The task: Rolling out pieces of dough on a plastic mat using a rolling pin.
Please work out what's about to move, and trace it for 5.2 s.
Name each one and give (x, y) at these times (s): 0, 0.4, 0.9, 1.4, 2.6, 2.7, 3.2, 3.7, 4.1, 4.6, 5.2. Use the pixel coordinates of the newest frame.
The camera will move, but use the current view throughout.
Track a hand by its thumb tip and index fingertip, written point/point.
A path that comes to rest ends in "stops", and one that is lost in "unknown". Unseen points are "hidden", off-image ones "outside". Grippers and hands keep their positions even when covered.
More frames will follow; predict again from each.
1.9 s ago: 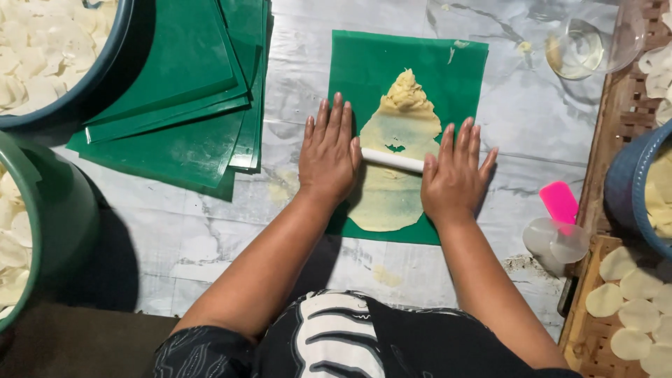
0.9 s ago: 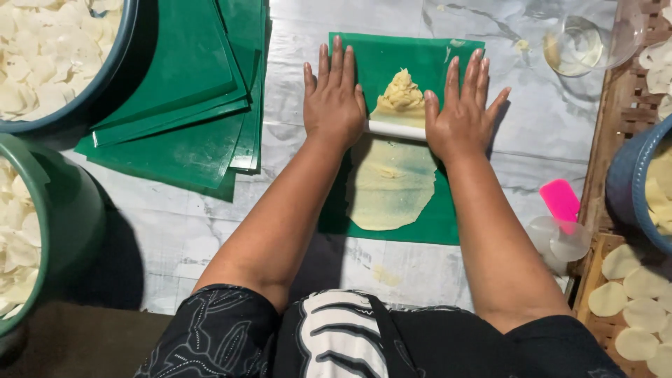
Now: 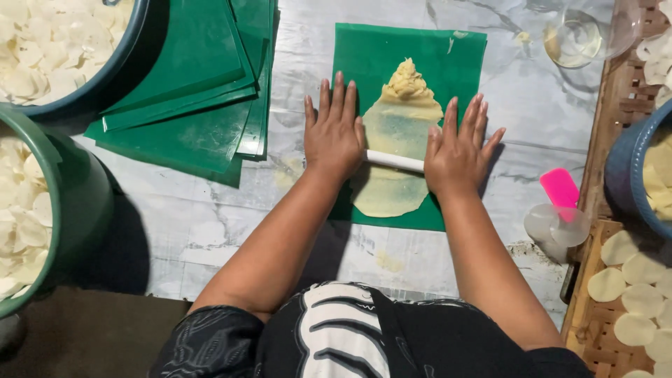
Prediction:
white rolling pin: (395, 161) (387, 183) (388, 181) (385, 195) (408, 87) (405, 85) (405, 86) (404, 86) (405, 91) (406, 107) (407, 118)
left hand: (361, 119)/(353, 84) (353, 168)/(344, 135) (355, 173)/(347, 140) (347, 167)/(340, 130) (359, 81)/(369, 72) (357, 79)/(367, 69) (369, 63)/(364, 26) (368, 55)/(363, 14) (373, 61)/(367, 24) (372, 73)/(367, 36) (376, 79)/(369, 40)
right hand: (432, 129)/(455, 101) (421, 180)/(442, 152) (422, 178)/(439, 148) (422, 175)/(430, 146) (446, 105)/(441, 77) (443, 102)/(438, 74) (424, 90)/(444, 61) (440, 73)/(455, 43) (431, 89)/(457, 56) (446, 91)/(459, 61) (429, 134)/(438, 110)

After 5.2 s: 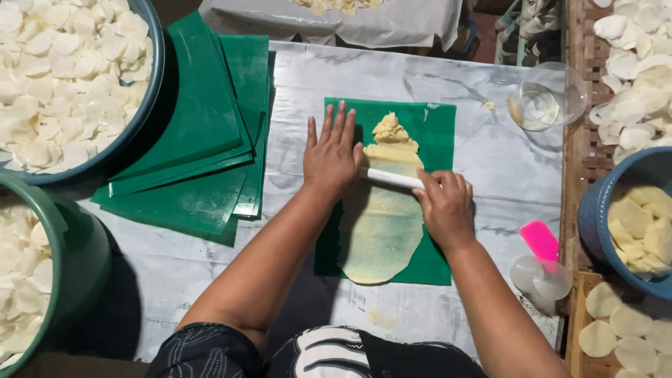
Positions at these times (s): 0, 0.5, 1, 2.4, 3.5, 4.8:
white rolling pin: (391, 178) (388, 160) (390, 152) (381, 184) (372, 173) (436, 81)
left hand: (361, 146)/(353, 113) (360, 141)/(355, 106) (363, 127)/(353, 96) (352, 185)/(343, 151) (362, 177)/(368, 164) (421, 130)/(406, 92)
right hand: (412, 193)/(418, 171) (416, 155)/(437, 132) (413, 142)/(438, 117) (404, 206)/(424, 176) (389, 113)/(393, 110) (472, 111)/(452, 133)

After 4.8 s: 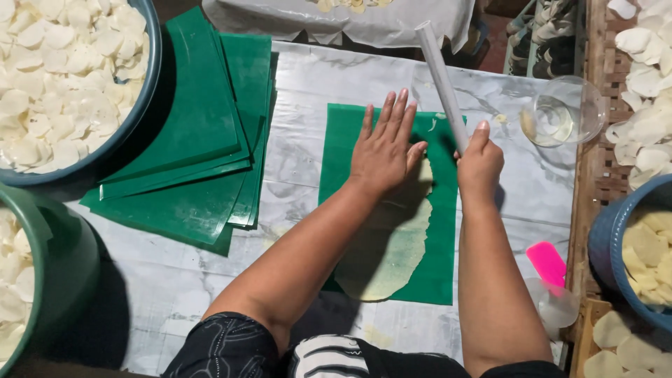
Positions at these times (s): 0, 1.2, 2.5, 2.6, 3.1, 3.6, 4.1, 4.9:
white rolling pin: (445, 92) (388, 153) (386, 166) (388, 156) (390, 165) (388, 169) (378, 193) (381, 245)
left hand: (428, 145)/(414, 104) (362, 141)/(350, 110) (358, 143)/(349, 111) (361, 123)/(351, 90) (363, 143)/(354, 113) (370, 152)/(360, 121) (348, 195)/(348, 168) (349, 251)/(354, 230)
right hand: (482, 126)/(460, 146) (416, 152)/(437, 126) (409, 167)/(436, 140) (413, 143)/(440, 120) (410, 169)/(441, 141) (407, 182)/(415, 164) (416, 209)/(413, 194) (409, 271)/(412, 246)

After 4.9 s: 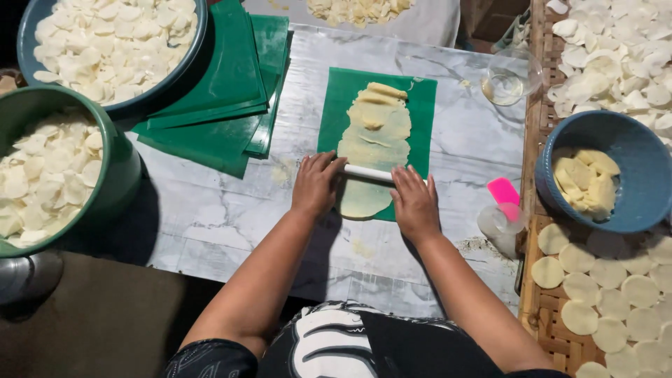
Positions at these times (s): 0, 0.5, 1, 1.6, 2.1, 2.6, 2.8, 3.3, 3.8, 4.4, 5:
white rolling pin: (366, 172) (365, 140) (365, 121) (370, 120) (371, 114) (372, 117) (371, 110) (372, 106) (374, 102) (374, 91) (374, 98)
left hand: (341, 180)/(345, 160) (337, 139)/(342, 131) (349, 110)/(350, 92) (356, 102)/(349, 80) (355, 83)/(350, 62) (352, 120)/(356, 100) (356, 111)/(355, 86) (360, 83)/(352, 66) (361, 71)/(351, 50) (356, 75)/(353, 60) (354, 91)/(347, 70)
right hand: (389, 192)/(391, 171) (391, 155)/(391, 141) (382, 120)/(394, 104) (384, 108)/(405, 91) (387, 88)/(407, 67) (395, 130)/(397, 110) (387, 123)/(397, 95) (386, 95)/(406, 71) (388, 82)/(411, 61) (384, 100)/(398, 74) (384, 109)/(407, 83)

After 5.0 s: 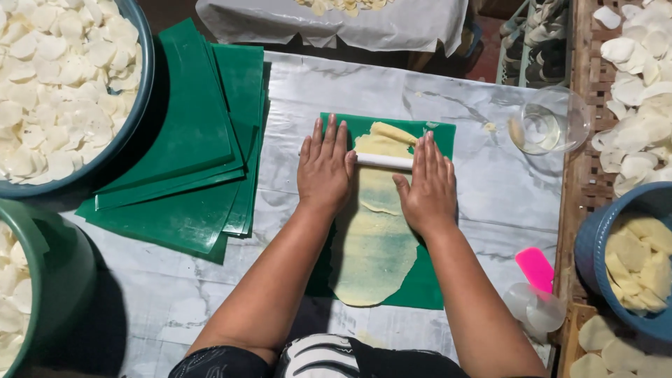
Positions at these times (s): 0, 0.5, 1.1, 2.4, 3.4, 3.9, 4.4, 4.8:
white rolling pin: (379, 161) (374, 151) (373, 149) (370, 143) (379, 132) (372, 136) (355, 197) (347, 207)
small strip of yellow dough: (394, 132) (394, 132) (394, 132) (394, 132) (447, 103) (339, 202) (331, 209) (331, 209)
left hand: (354, 153)/(344, 124) (353, 130)/(339, 103) (348, 127)/(342, 102) (347, 119)/(338, 88) (358, 99)/(342, 79) (349, 140)/(345, 128) (341, 201)/(338, 188) (326, 197)/(319, 167)
right hand: (393, 175)/(420, 141) (391, 148)/(423, 114) (393, 142)/(422, 114) (391, 139)/(414, 111) (461, 85)/(457, 85) (348, 191)/(355, 186) (393, 212)/(389, 196) (357, 207)/(377, 175)

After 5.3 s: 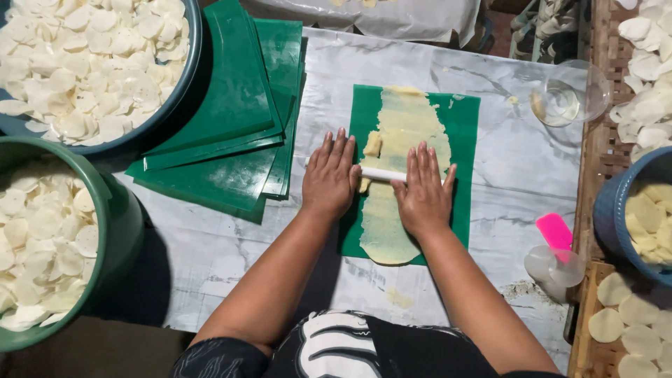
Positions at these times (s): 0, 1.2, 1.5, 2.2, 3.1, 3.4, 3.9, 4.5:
white rolling pin: (377, 173) (378, 161) (378, 164) (373, 184) (369, 186) (372, 199) (373, 179) (376, 187)
small strip of yellow dough: (370, 161) (368, 157) (369, 160) (366, 167) (365, 172) stops
left hand: (359, 167)/(353, 138) (358, 159)/(354, 133) (357, 135)/(348, 110) (351, 179)/(344, 151) (351, 169)/(345, 144) (350, 191)/(346, 163) (351, 155)/(345, 127) (356, 167)/(349, 139)
right hand: (392, 181)/(412, 151) (394, 174)/(416, 143) (395, 144)/(415, 116) (390, 192)/(412, 160) (390, 185)/(401, 159) (390, 205)/(409, 175) (393, 164)/(407, 136) (397, 185)/(421, 155)

